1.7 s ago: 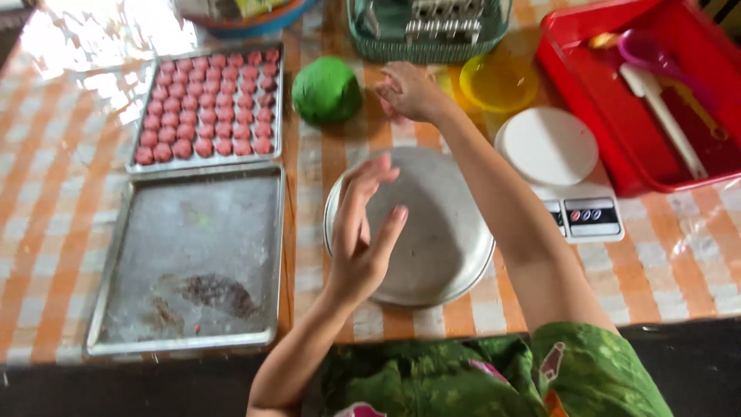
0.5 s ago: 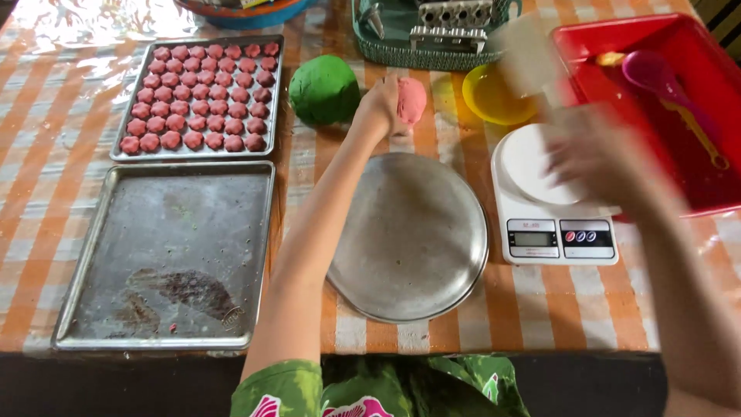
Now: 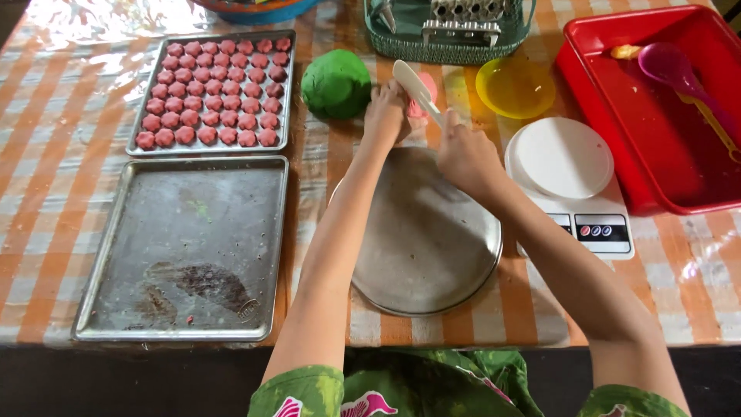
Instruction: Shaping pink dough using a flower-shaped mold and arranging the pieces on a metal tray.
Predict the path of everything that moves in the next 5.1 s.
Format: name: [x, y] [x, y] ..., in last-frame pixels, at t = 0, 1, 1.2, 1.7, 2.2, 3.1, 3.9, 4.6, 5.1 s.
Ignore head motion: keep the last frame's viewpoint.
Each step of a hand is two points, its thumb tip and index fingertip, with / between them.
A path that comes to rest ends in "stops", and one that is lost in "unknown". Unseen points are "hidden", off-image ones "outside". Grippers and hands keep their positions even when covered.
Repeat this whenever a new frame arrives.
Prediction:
white spatula: [434, 111] [414, 104] [414, 109] [423, 119] [429, 127] [430, 128] [477, 74] [685, 150] [679, 153]
small pink dough piece: hidden hidden hidden hidden [418, 128] hidden [394, 88] [568, 148] [569, 149]
left hand: [405, 120]/[397, 92] [402, 107]/[392, 95] [393, 108]/[389, 96] [403, 111]/[391, 98] [404, 110]/[394, 102] [396, 106]/[391, 104] [426, 116]/[424, 81] [565, 155]/[575, 111] [410, 322]/[385, 250]
right hand: [449, 142]/[451, 129] [430, 124]/[431, 116] [434, 127]/[431, 125] [436, 134]/[433, 137] [441, 142]/[440, 152] [446, 145]/[444, 147] [473, 105]/[467, 98] [689, 146]/[696, 110] [625, 127]/[618, 108]

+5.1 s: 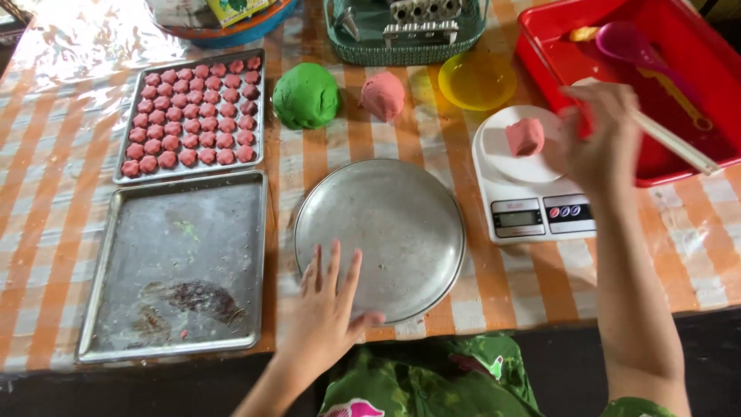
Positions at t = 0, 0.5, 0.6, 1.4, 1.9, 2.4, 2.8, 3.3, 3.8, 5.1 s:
small pink dough piece: [524, 137] [482, 152] [427, 194] [396, 202] [413, 197] [416, 205] [407, 209] [396, 214] [384, 219] [384, 219]
left hand: [386, 320]/[358, 253] [401, 296]/[375, 242] [400, 294]/[375, 242] [397, 295]/[373, 246] [397, 297]/[362, 245] [396, 296]/[361, 244] [397, 296]/[360, 244] [397, 294]/[365, 247] [400, 294]/[363, 242] [352, 234]/[346, 212]
right hand: [573, 110]/[563, 93] [477, 161]/[465, 147] [424, 197]/[412, 181] [359, 178]/[361, 172] [400, 181]/[394, 159] [409, 193]/[411, 186] [342, 218]/[333, 186] [334, 209]/[331, 185] [621, 128]/[608, 119] [437, 219]/[434, 208]

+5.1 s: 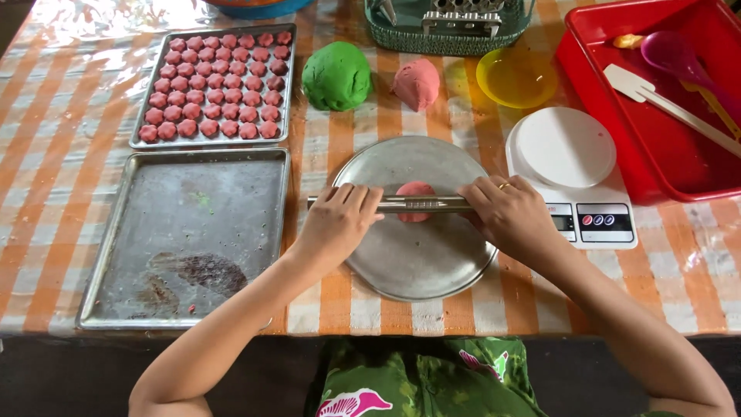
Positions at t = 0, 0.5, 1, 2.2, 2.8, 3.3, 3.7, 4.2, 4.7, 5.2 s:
metal rolling pin: [417, 204] [418, 195] [416, 185] [420, 212] [418, 181] [417, 192] [422, 208] [423, 226] [417, 201] [417, 169]
left hand: [379, 217]/[376, 193] [402, 192]/[383, 168] [392, 166]/[388, 153] [403, 228]/[381, 189] [394, 158]/[390, 145] [389, 173]/[394, 160] [391, 209]/[397, 178] [394, 257]/[397, 218] [396, 189]/[392, 170] [391, 140]/[384, 151]
right hand: [470, 210]/[469, 197] [438, 186]/[444, 171] [438, 166]/[442, 160] [446, 210]/[439, 191] [439, 156]/[433, 119] [439, 174]/[435, 138] [440, 210]/[443, 169] [447, 243]/[444, 199] [434, 181]/[433, 147] [439, 138]/[437, 132]

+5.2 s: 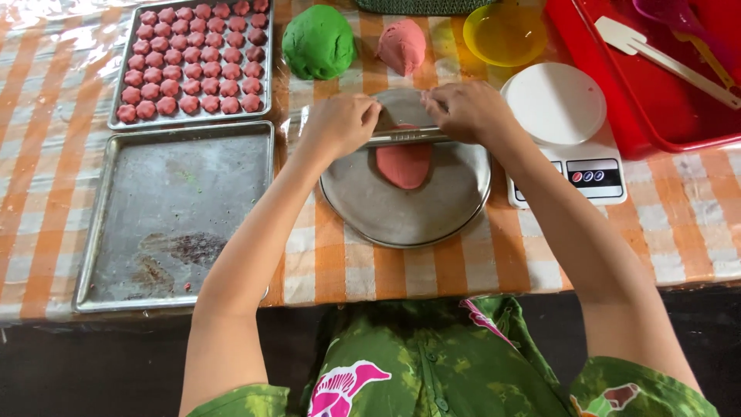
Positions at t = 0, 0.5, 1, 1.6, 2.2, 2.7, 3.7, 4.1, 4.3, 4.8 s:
metal rolling pin: [405, 136] [406, 137] [410, 157] [413, 189] [411, 157] [407, 119] [405, 162] [407, 182] [406, 173] [402, 141]
left hand: [377, 106]/[371, 118] [375, 103]/[377, 91] [381, 151]/[383, 121] [386, 231]/[384, 185] [397, 149]/[380, 124] [381, 89]/[371, 104] [383, 163]/[374, 131] [385, 212]/[377, 165] [393, 198]/[375, 153] [384, 116]/[368, 116]
right hand: [426, 101]/[425, 96] [420, 98]/[421, 84] [426, 149]/[428, 116] [438, 219]/[439, 171] [420, 141]/[423, 107] [422, 85]/[430, 80] [419, 155]/[422, 122] [430, 201]/[430, 157] [417, 183]/[426, 140] [409, 112]/[413, 88]

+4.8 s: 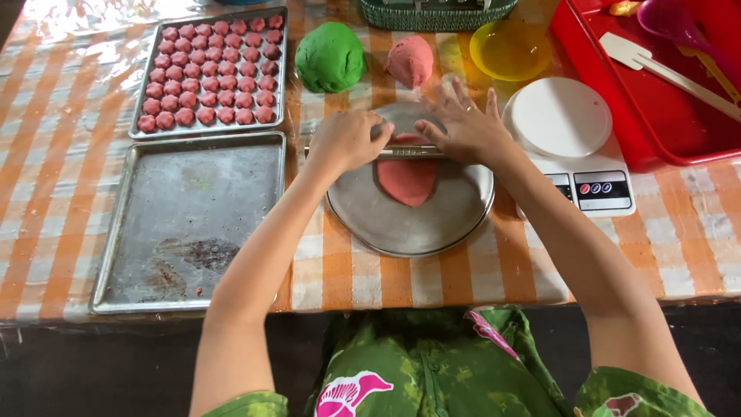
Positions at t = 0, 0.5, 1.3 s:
metal rolling pin: [409, 152] [409, 136] [412, 178]
left hand: [391, 128]/[376, 127] [385, 96]/[357, 120] [388, 186]/[381, 148]
right hand: [416, 124]/[420, 100] [419, 85]/[424, 71] [433, 176]/[439, 143]

